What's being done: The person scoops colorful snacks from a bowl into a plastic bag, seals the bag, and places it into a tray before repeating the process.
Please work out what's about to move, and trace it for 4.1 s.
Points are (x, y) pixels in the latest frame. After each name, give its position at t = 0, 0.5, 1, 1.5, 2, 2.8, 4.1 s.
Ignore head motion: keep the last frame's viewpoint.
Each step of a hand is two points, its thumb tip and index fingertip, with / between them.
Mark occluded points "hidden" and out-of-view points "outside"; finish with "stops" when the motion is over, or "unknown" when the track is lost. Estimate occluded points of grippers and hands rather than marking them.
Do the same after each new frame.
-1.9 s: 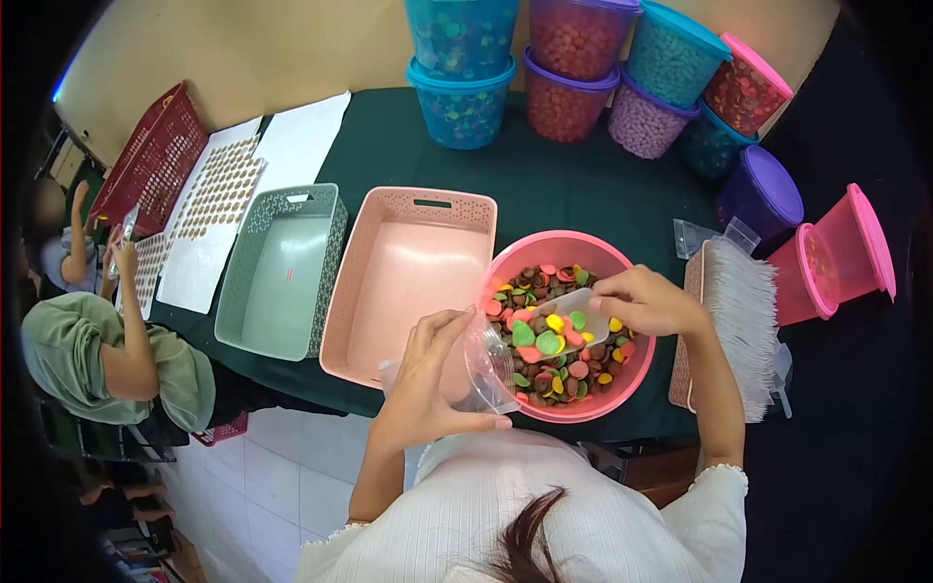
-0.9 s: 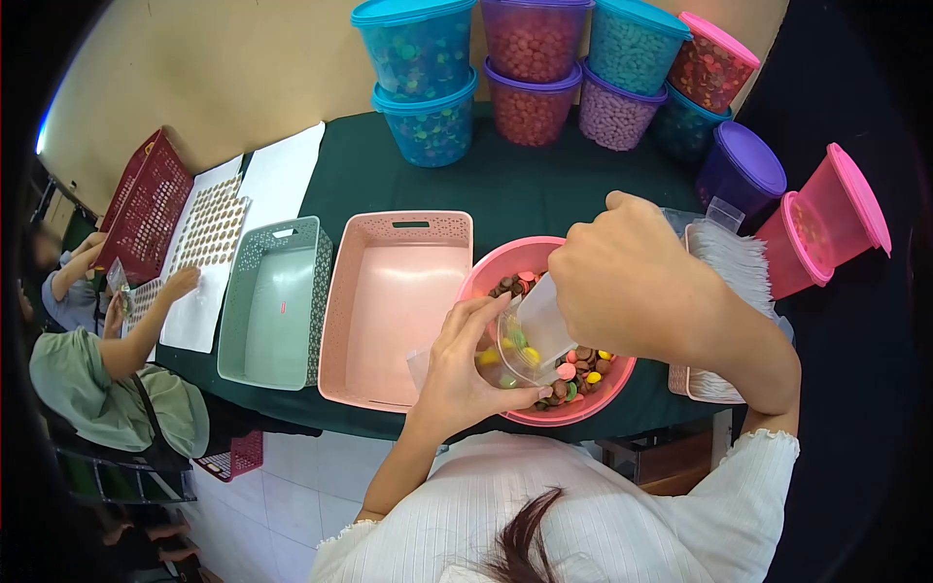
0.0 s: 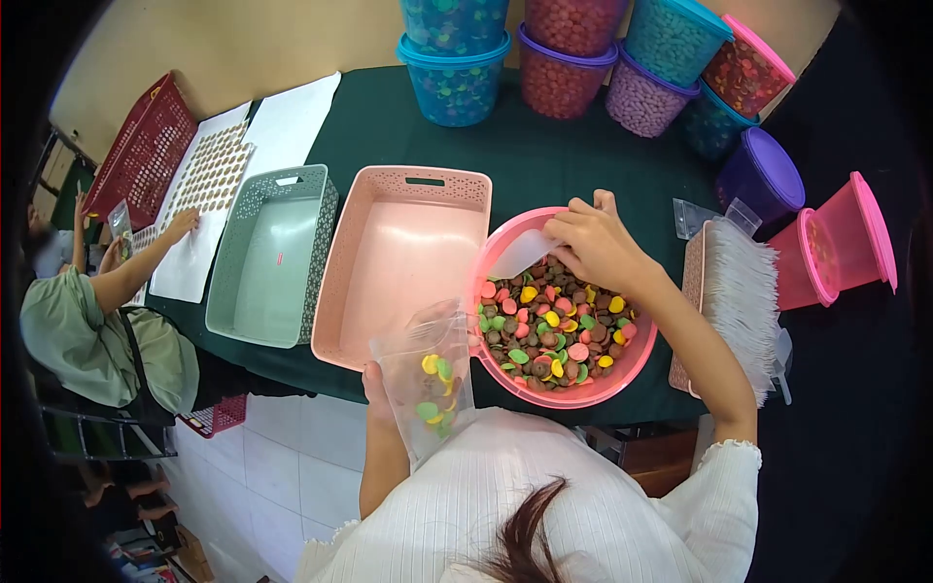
translucent plastic scoop: (525, 254) (526, 277) (551, 324) (550, 345) (585, 293) (589, 293) (539, 333)
clear plastic zip bag: (429, 383) (427, 386) (423, 386) (428, 383) (492, 355) (415, 375) (446, 383)
left hand: (358, 361)/(449, 304) (358, 364)/(447, 304) (343, 356)/(449, 303) (374, 374)/(452, 305) (528, 406)/(489, 300) (336, 334)/(406, 296) (373, 325)/(447, 312)
right hand: (558, 247)/(558, 243) (555, 273)/(555, 265) (583, 323)/(579, 314) (577, 337)/(583, 331) (619, 275)/(634, 281) (617, 280)/(623, 277) (557, 317)/(562, 328)

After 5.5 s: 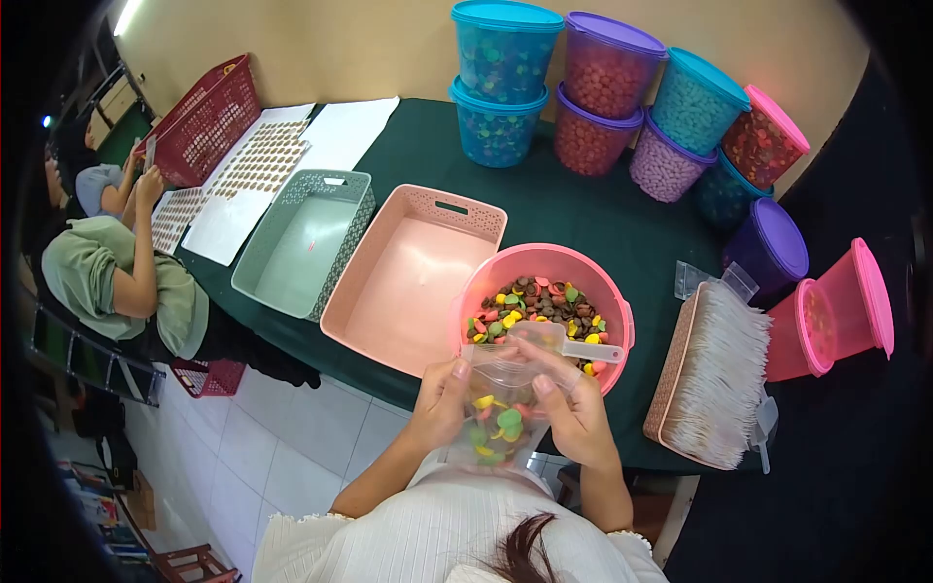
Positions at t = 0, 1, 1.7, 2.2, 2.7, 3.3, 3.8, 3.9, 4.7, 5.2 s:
clear plastic zip bag: (500, 410) (265, 439) (251, 349) (264, 300) (266, 278) (299, 266) (309, 277) stops
left hand: (464, 363)/(503, 359) (242, 422)/(239, 418) (212, 331)/(229, 327) (238, 280)/(243, 271) (253, 236)/(270, 238) (293, 231)/(305, 231) (312, 279)/(331, 273) (334, 307)/(353, 299) (648, 477)/(656, 474) (675, 454)/(685, 444)
right hand: (536, 385)/(520, 348) (247, 424)/(233, 411) (247, 314)/(246, 314) (254, 267)/(257, 264) (278, 244)/(286, 240) (308, 360)/(318, 355) (387, 487)/(403, 482) (412, 510)/(428, 506) (643, 543)/(649, 535) (746, 395)/(745, 393)

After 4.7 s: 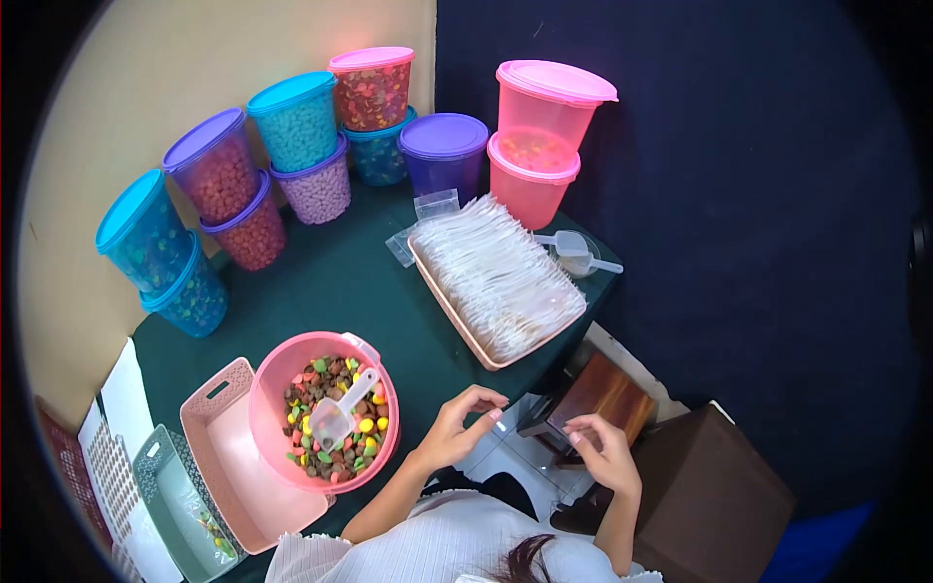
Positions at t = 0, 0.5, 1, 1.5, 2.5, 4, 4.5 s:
clear plastic zip bag: hidden hidden hidden hidden (298, 486) (283, 466) (268, 469)
left hand: (496, 411)/(501, 402) (505, 370)/(505, 355) (508, 356)/(500, 344) (498, 364)/(484, 355) (287, 535)/(275, 527) (220, 499)/(200, 499) (235, 491)/(210, 499)
right hand: (572, 438)/(571, 427) (517, 266)/(516, 265) (511, 279)/(503, 269) (510, 279)/(496, 267) (349, 442)/(329, 442) (311, 462)/(291, 448) (311, 455)/(298, 433)

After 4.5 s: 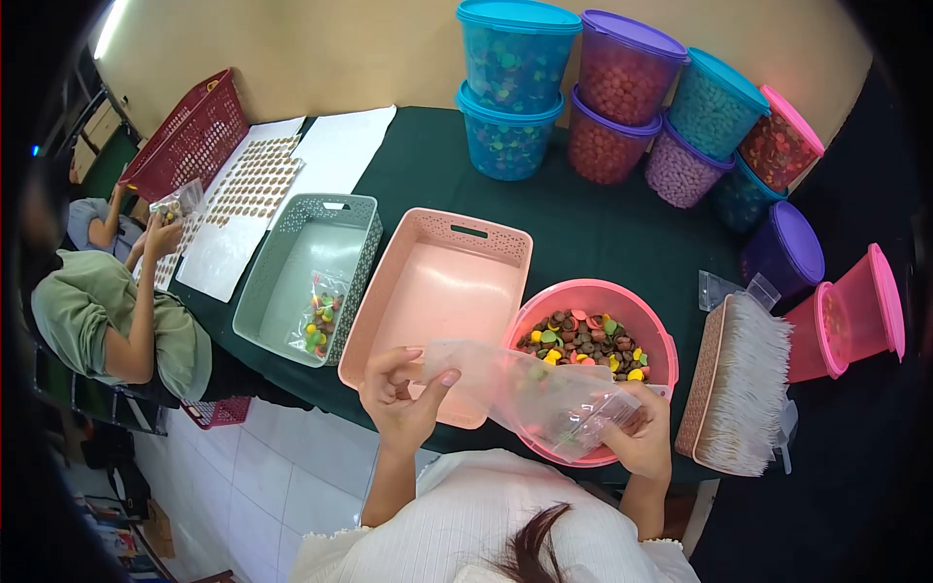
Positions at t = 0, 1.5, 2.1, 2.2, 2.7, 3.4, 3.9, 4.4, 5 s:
clear plastic zip bag: (532, 396) (515, 414) (520, 405) (519, 401) (530, 385) (530, 387) (534, 389) (536, 377) (525, 402)
left hand: (451, 370)/(412, 352) (453, 369)/(452, 356) (452, 375)/(449, 374) (456, 370)/(455, 367) (459, 347)/(459, 336) (468, 347)/(465, 314) (482, 342)/(474, 317) (454, 342)/(438, 361) (531, 451)/(548, 361)
right hand: (591, 426)/(598, 397) (554, 459)/(555, 436) (569, 441)/(566, 411) (571, 438)/(572, 409) (575, 425)/(574, 396) (575, 422)/(576, 397) (578, 423)/(575, 396) (599, 403)/(589, 382) (560, 402)/(552, 366)

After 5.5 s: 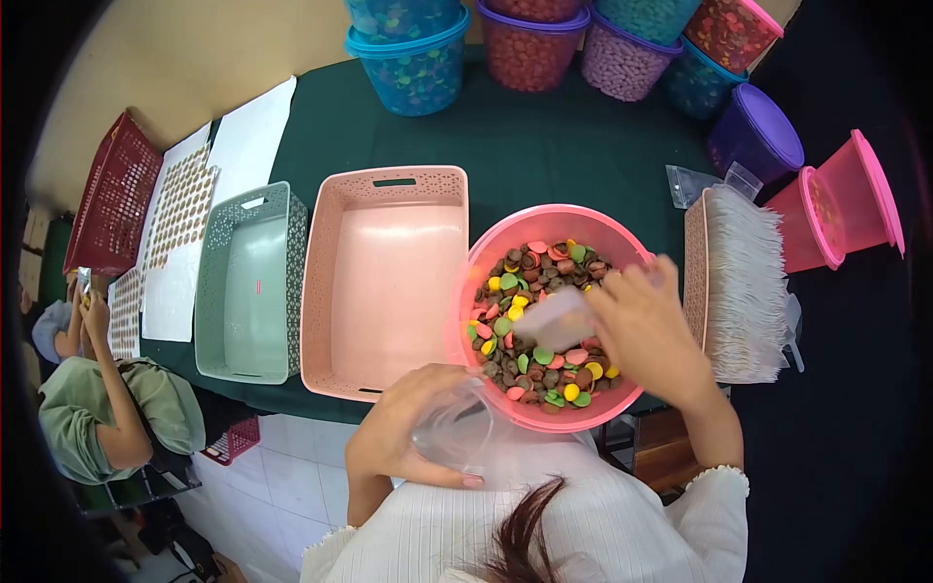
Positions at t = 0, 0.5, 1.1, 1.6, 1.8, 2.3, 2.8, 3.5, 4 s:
translucent plastic scoop: (557, 319) (512, 288) (543, 301) (579, 317) (589, 331) (556, 328) (573, 330) (573, 330) (554, 332)
clear plastic zip bag: (459, 427) (461, 424) (466, 425) (466, 440) (460, 447) (491, 450) (492, 455) (480, 457) (465, 435)
green round snack piece: hidden hidden hidden hidden (608, 460) (608, 460) (608, 460) (655, 476) (587, 339)
left hand: (476, 480)/(474, 376) (484, 473)/(478, 371) (490, 471)/(479, 368) (495, 479)/(473, 387) (500, 487)/(450, 393) (540, 480)/(462, 403) (548, 489)/(449, 411) (539, 488)/(442, 409) (510, 482)/(433, 389)
right hand: (593, 327)/(591, 302) (552, 270)/(538, 267) (592, 291)/(573, 281) (614, 314)/(617, 303) (614, 325)/(624, 317) (583, 320)/(589, 311) (647, 423)/(646, 416) (637, 477)/(631, 452) (576, 339)/(580, 315)

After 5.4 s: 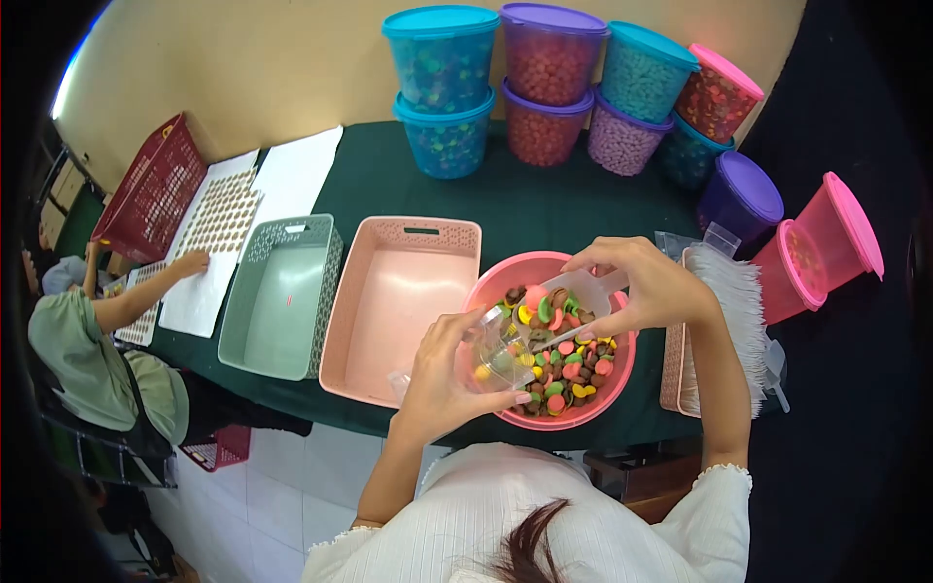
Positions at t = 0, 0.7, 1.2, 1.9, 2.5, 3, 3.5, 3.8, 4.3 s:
translucent plastic scoop: (561, 306) (566, 298) (577, 304) (548, 324) (514, 346) (585, 284) (639, 242) (604, 252) (563, 350)
clear plastic zip bag: (488, 354) (499, 347) (434, 398) (452, 405) (457, 404) (407, 374) (563, 288) (571, 297) (530, 282)
left hand: (521, 396)/(486, 312) (527, 386)/(491, 293) (455, 446)/(432, 351) (475, 456)/(460, 360) (479, 454)/(464, 358) (413, 357)/(378, 287) (596, 333)/(554, 242) (605, 334)/(566, 245) (574, 321)/(503, 232)
right hand: (589, 335)/(573, 274) (617, 310)/(591, 283) (585, 302)/(574, 290) (566, 344)/(546, 314) (532, 369)/(509, 325) (610, 314)/(591, 247) (656, 278)/(640, 212) (639, 273)/(621, 249) (554, 377)/(552, 297)

